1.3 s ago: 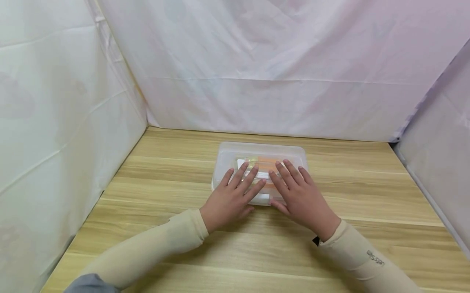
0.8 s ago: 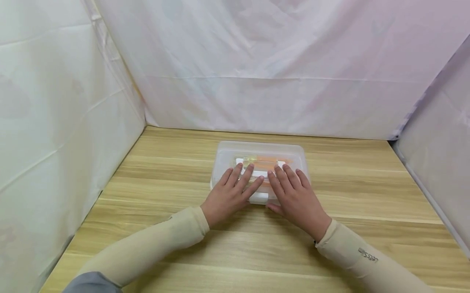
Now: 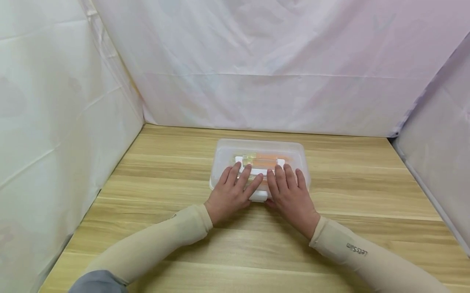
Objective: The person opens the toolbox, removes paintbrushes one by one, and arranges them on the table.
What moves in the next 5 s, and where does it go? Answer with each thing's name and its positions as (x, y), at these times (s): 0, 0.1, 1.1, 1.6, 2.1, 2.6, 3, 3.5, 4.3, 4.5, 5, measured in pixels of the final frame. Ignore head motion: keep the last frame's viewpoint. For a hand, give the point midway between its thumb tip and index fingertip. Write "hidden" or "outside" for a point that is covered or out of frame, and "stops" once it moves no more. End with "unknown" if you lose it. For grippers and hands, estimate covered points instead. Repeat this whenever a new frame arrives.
left hand: (256, 188) (256, 187) (258, 192) (257, 193) (257, 190) (256, 196) (256, 196) (235, 178) (234, 180) (234, 181) (235, 176)
right hand: (270, 187) (270, 187) (269, 191) (270, 193) (271, 189) (271, 196) (271, 195) (293, 180) (295, 181) (295, 181) (296, 177)

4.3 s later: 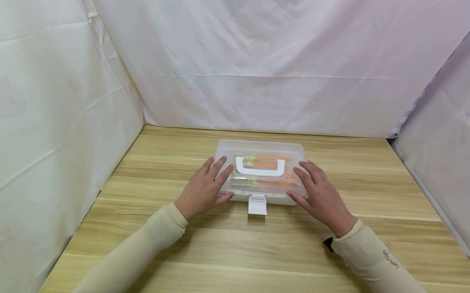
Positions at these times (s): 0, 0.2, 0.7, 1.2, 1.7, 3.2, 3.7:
left hand: (233, 181) (234, 181) (235, 176) (234, 172) (233, 168) (216, 175) (215, 176)
right hand: (294, 182) (295, 181) (295, 177) (295, 179) (296, 172) (299, 157) (300, 153)

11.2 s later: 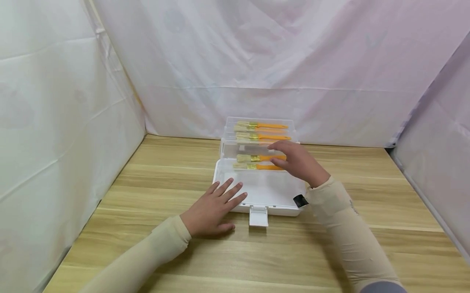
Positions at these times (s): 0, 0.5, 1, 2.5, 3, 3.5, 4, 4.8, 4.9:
orange-handled paintbrush: (264, 158) (264, 158) (264, 158) (264, 161) (265, 160) (264, 158) (265, 158) (270, 149) (274, 148)
right hand: (270, 156) (265, 159) (264, 159) (264, 162) (266, 162) (266, 161) (266, 161) (276, 152) (279, 150)

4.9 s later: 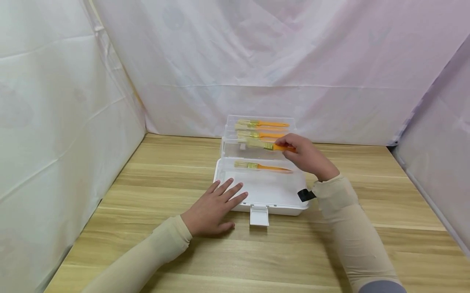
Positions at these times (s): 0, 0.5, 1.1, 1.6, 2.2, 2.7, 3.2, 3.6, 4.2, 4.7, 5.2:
orange-handled paintbrush: (275, 146) (287, 146) (312, 147) (325, 147) (330, 147) (328, 152) (326, 159) stops
right hand: (280, 149) (292, 148) (317, 150) (330, 149) (334, 148) (334, 154) (330, 158) (331, 159) (332, 148) (325, 143) (305, 148)

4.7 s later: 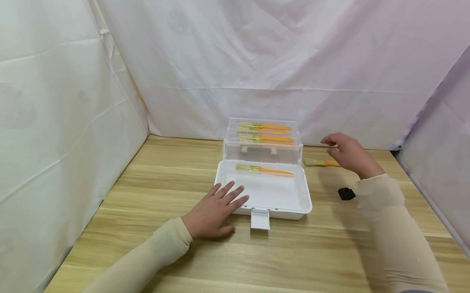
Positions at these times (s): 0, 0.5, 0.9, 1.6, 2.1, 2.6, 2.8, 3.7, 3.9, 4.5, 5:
right hand: (327, 146) (307, 151) (289, 156) (271, 162) (266, 167) (265, 168) (265, 169) (264, 170) (265, 170) (266, 165) (268, 163)

